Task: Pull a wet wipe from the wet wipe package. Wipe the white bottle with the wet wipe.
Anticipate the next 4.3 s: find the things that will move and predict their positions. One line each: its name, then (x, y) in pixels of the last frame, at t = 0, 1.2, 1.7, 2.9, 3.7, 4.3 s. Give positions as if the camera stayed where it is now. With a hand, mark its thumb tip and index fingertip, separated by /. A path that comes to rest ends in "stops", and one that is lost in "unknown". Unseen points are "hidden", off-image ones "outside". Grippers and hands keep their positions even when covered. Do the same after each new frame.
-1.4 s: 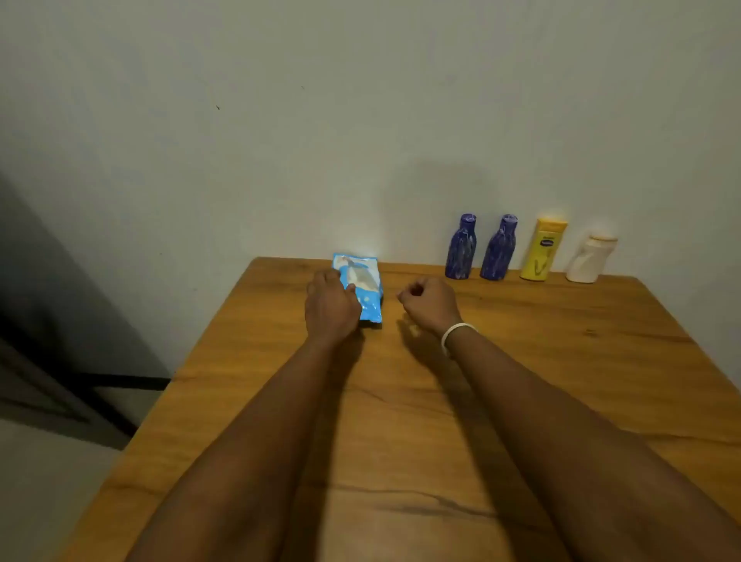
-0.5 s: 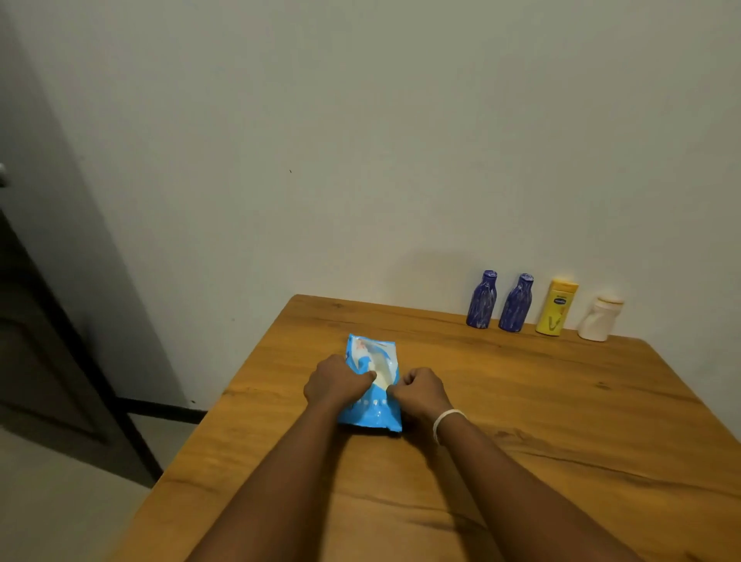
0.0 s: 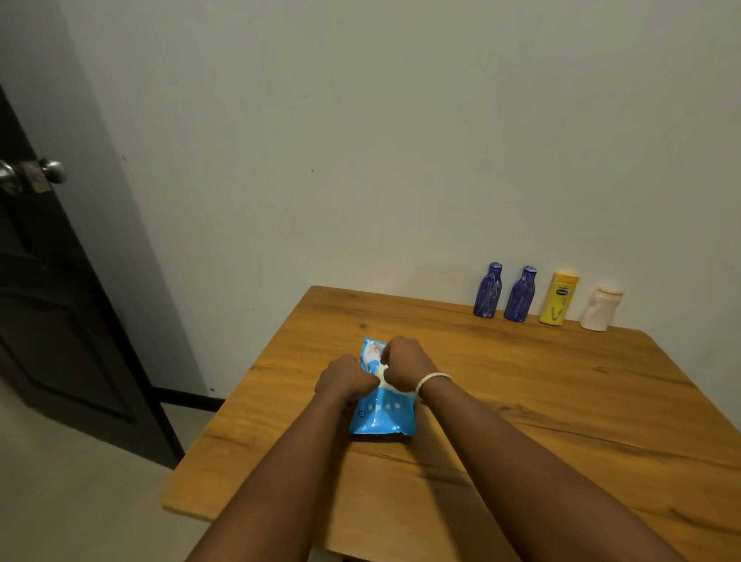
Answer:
blue wet wipe package: (383, 392) (454, 281) (488, 352) stops
white wet wipe: (383, 374) (555, 302) hidden (600, 324) (488, 287) (494, 272)
white bottle with peach cap: (600, 309) (600, 309) (600, 309) (531, 341) (483, 337) (486, 325)
left hand: (377, 382)/(363, 379) (401, 332)/(371, 324) (443, 295)/(427, 296) (561, 333)/(542, 301) (507, 309)/(501, 288) (489, 285)/(496, 277)
right hand: (390, 366)/(387, 363) (566, 280)/(561, 294) unknown

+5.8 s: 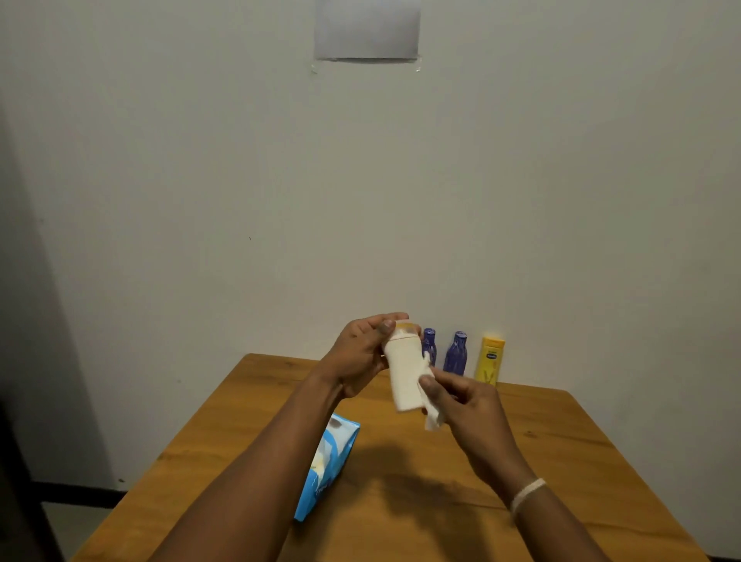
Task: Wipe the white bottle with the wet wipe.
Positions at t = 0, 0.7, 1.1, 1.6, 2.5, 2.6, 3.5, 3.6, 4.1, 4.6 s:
white wet wipe: (431, 400) (434, 409) (459, 397) (425, 387) (416, 400) (418, 429) (447, 393) (449, 391) (464, 395) (450, 431)
white bottle with peach cap: (405, 367) (415, 377) (409, 436) (418, 398) (410, 409) (403, 395) (434, 357) (439, 349) (463, 360) (443, 408)
left hand: (391, 321)/(406, 319) (414, 341)/(417, 334) (419, 400)/(423, 391) (418, 359)/(418, 358) (413, 350)/(426, 334) (401, 346)/(408, 329) (428, 328)/(425, 335) (425, 323)/(422, 330) (450, 343)/(442, 339) (445, 386)/(443, 362)
right hand: (424, 382)/(422, 367) (435, 386)/(428, 383) (467, 389)/(461, 381) (424, 409)/(425, 373) (415, 380)/(417, 363) (419, 406)/(413, 395) (463, 390)/(469, 372) (462, 403)/(477, 381) (487, 391)/(487, 389) (457, 403)/(451, 399)

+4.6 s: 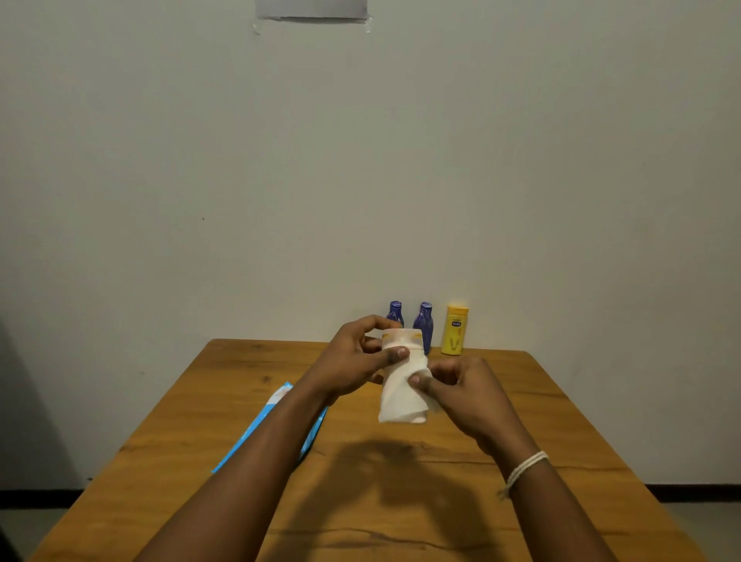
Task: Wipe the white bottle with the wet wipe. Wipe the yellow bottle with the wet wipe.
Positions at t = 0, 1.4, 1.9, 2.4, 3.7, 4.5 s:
white wet wipe: (410, 394) (379, 401) (378, 388) (412, 409) (434, 391) (432, 385)
white bottle with peach cap: (403, 373) (371, 321) (380, 323) (402, 347) (491, 334) (494, 334)
left hand: (405, 352)/(402, 329) (367, 277)/(384, 285) (379, 278)/(390, 299) (403, 307)/(407, 300) (494, 323)/(493, 316) (460, 307)/(464, 307)
right hand: (416, 367)/(411, 364) (386, 383)/(381, 347) (395, 358)/(396, 336) (423, 389)/(423, 381) (437, 380)/(434, 371) (438, 372)/(436, 369)

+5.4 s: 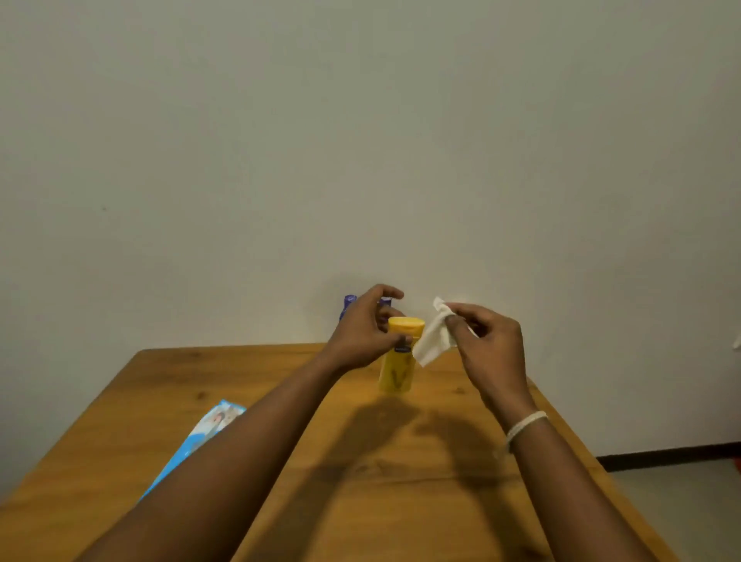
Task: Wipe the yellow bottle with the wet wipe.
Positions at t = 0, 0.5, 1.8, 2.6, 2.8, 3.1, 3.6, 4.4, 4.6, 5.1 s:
white wet wipe: (437, 334) (371, 338) (295, 403) (351, 350) (324, 396) (341, 339) (354, 381) (336, 367) (324, 422) (333, 414)
yellow lotion bottle: (399, 353) (379, 394) (315, 353) (355, 347) (350, 333) (373, 377) (344, 352) (351, 374) (345, 340) (322, 346)
left hand: (409, 340)/(403, 299) (391, 365)/(372, 302) (288, 304)/(300, 296) (334, 293)/(337, 290) (335, 285)/(332, 284) (340, 309)/(345, 318) (335, 282)/(335, 310) (355, 298)/(339, 312) (333, 282)/(308, 296) (307, 282)/(287, 310)
right hand: (449, 316)/(447, 304) (392, 363)/(372, 340) (319, 431)/(292, 390) (354, 363)/(348, 338) (332, 428)/(316, 403) (342, 352)/(330, 326) (350, 406)/(343, 379) (319, 358)/(312, 340) (328, 458)/(314, 430) (330, 437)/(320, 403)

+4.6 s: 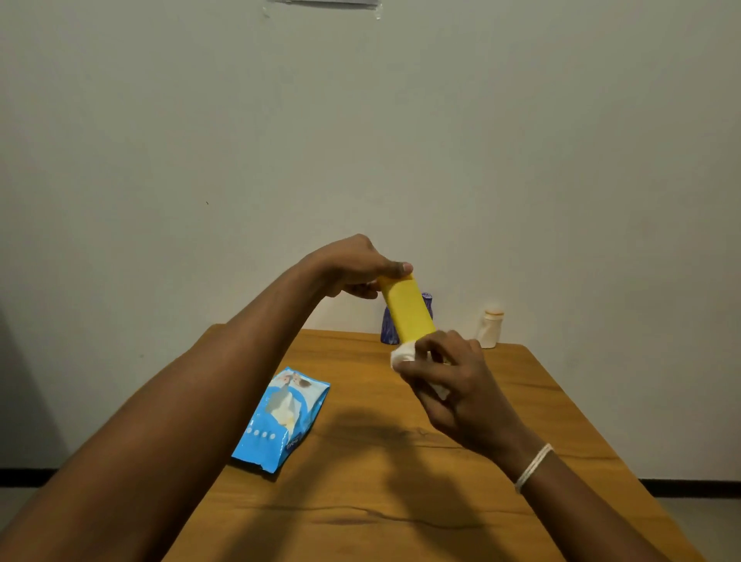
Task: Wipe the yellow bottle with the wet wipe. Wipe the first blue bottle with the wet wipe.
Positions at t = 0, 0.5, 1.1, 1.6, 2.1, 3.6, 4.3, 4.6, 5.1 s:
white wet wipe: (404, 357) (413, 350) (424, 372) (414, 374) (438, 370) (437, 397) (453, 386) (457, 373) (443, 351)
yellow lotion bottle: (409, 313) (391, 315) (410, 323) (408, 322) (415, 328) (437, 329) (455, 324) stops
left hand: (410, 263)/(387, 274) (390, 262)/(372, 282) (398, 273)/(381, 293) (411, 279)/(396, 284) (400, 300)/(404, 292) (425, 292)/(432, 291) (454, 311)/(456, 306) (458, 308)/(460, 298) (443, 364)/(435, 348)
right hand: (407, 380)/(396, 363) (411, 364)/(403, 343) (434, 347)/(430, 358) (421, 358)/(411, 364) (444, 365)/(444, 357) (437, 404)/(431, 393) (453, 389)/(449, 379) (455, 372)/(455, 363) (445, 342)/(444, 346)

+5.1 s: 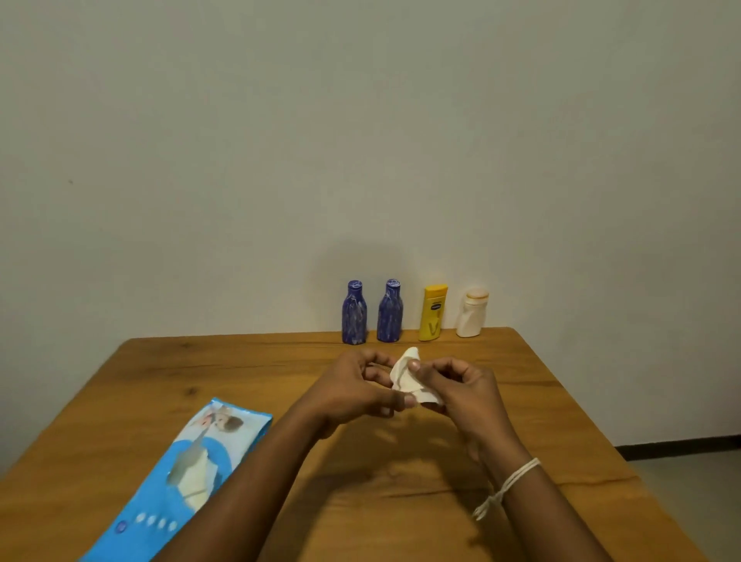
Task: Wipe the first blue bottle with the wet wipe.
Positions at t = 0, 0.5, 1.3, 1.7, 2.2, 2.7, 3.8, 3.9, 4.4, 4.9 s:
white wet wipe: (412, 377) (381, 420) (361, 484) (368, 457) (363, 442) (351, 479) (360, 439) (368, 436) (433, 385) (451, 381)
left hand: (412, 398)/(402, 369) (352, 398)/(353, 374) (343, 444)/(341, 436) (337, 446)/(342, 398) (305, 416)/(323, 408) (305, 411)/(351, 431) (327, 413)/(345, 415) (341, 412)/(356, 417) (391, 307)/(387, 286) (417, 298)/(406, 279)
right hand: (414, 364)/(412, 368) (375, 432)/(383, 380) (375, 487)/(366, 441) (384, 446)/(372, 406) (409, 436)/(392, 452) (424, 444)/(376, 465) (368, 421)/(350, 438) (383, 410)/(364, 429) (427, 389)/(430, 378) (446, 380)/(455, 372)

